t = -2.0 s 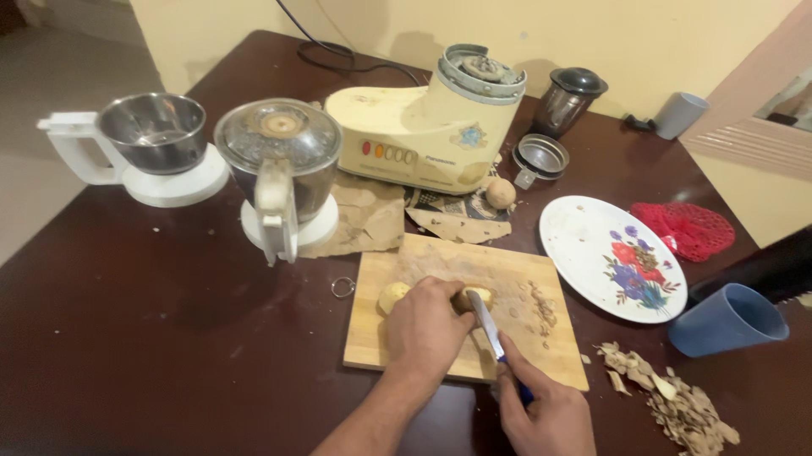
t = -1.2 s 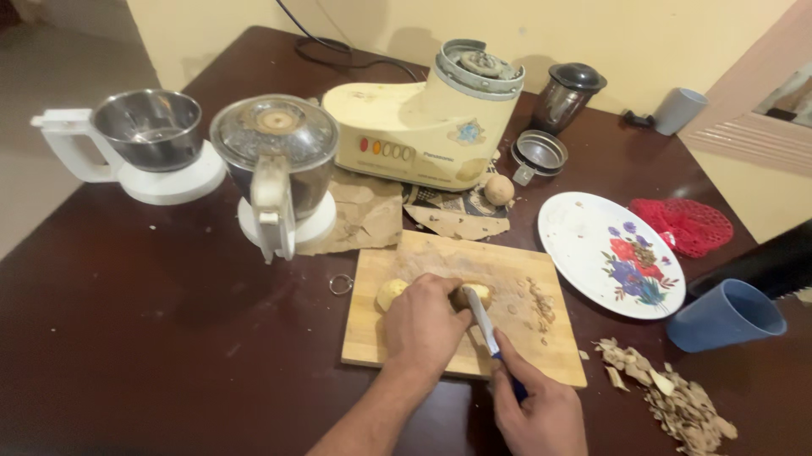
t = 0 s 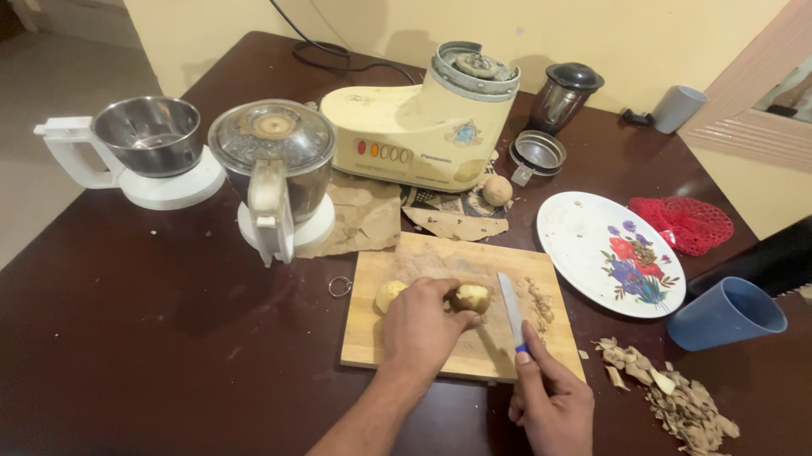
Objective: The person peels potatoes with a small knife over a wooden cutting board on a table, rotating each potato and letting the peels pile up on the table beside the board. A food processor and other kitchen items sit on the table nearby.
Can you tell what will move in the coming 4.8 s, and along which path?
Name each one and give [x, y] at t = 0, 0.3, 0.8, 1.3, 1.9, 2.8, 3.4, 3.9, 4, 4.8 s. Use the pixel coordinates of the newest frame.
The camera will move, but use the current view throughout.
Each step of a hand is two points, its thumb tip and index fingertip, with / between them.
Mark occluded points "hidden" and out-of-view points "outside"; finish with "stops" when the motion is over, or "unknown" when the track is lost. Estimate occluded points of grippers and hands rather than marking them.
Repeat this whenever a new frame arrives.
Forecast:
small blue-handled knife: [516, 327] [516, 325] [510, 329] [512, 328] [504, 335] [491, 331] stops
left hand: [476, 320]/[456, 288] [467, 299]/[455, 288] [454, 289]/[449, 290] [443, 290]/[451, 268] [477, 313]/[454, 282] [472, 308]/[458, 279] stops
right hand: [519, 353]/[523, 329] [520, 358]/[521, 328] [513, 356]/[518, 328] [513, 355]/[518, 329] [506, 368]/[515, 335] [491, 366]/[502, 323] stops

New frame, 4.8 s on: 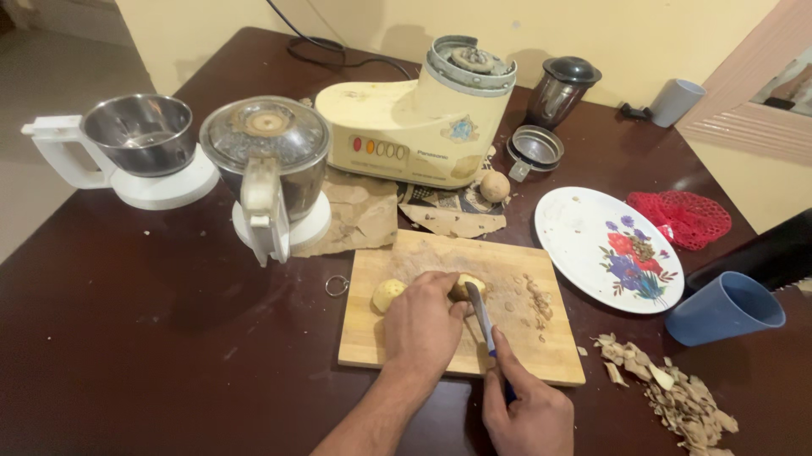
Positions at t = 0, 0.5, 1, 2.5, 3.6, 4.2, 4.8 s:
small blue-handled knife: [486, 331] [485, 331] [502, 326] [514, 324] [514, 324] [503, 325] [493, 330]
left hand: [466, 306]/[454, 277] [466, 307]/[454, 278] [464, 307]/[452, 272] [484, 308]/[461, 261] [469, 314]/[489, 281] [481, 313]/[461, 275] [474, 309]/[464, 271]
right hand: [489, 368]/[499, 325] [492, 369]/[499, 328] [505, 360]/[513, 328] [517, 355]/[526, 324] [516, 355]/[526, 325] [507, 359]/[515, 325] [495, 361]/[505, 325]

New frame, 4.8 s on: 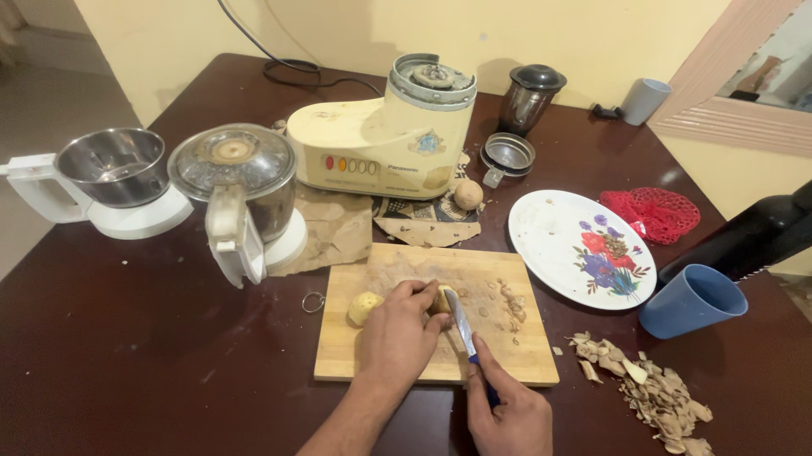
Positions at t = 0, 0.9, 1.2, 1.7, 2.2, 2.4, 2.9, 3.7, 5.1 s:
right hand: [470, 369]/[479, 333] [468, 368]/[478, 332] [468, 369]/[478, 335] [467, 371]/[478, 335] [468, 376]/[477, 338] [468, 373]/[474, 337] [470, 378]/[475, 337] [469, 382]/[477, 343] [476, 386]/[480, 350]

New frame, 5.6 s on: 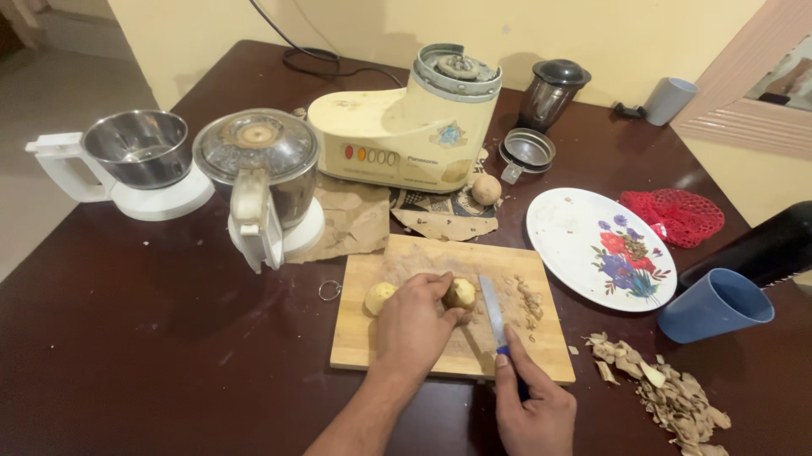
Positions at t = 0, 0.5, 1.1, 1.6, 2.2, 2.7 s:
left hand: [466, 315]/[447, 277] [458, 293]/[451, 283] [454, 293]/[447, 295] [449, 280]/[441, 281] [441, 284]/[436, 280] [439, 293]/[443, 261]

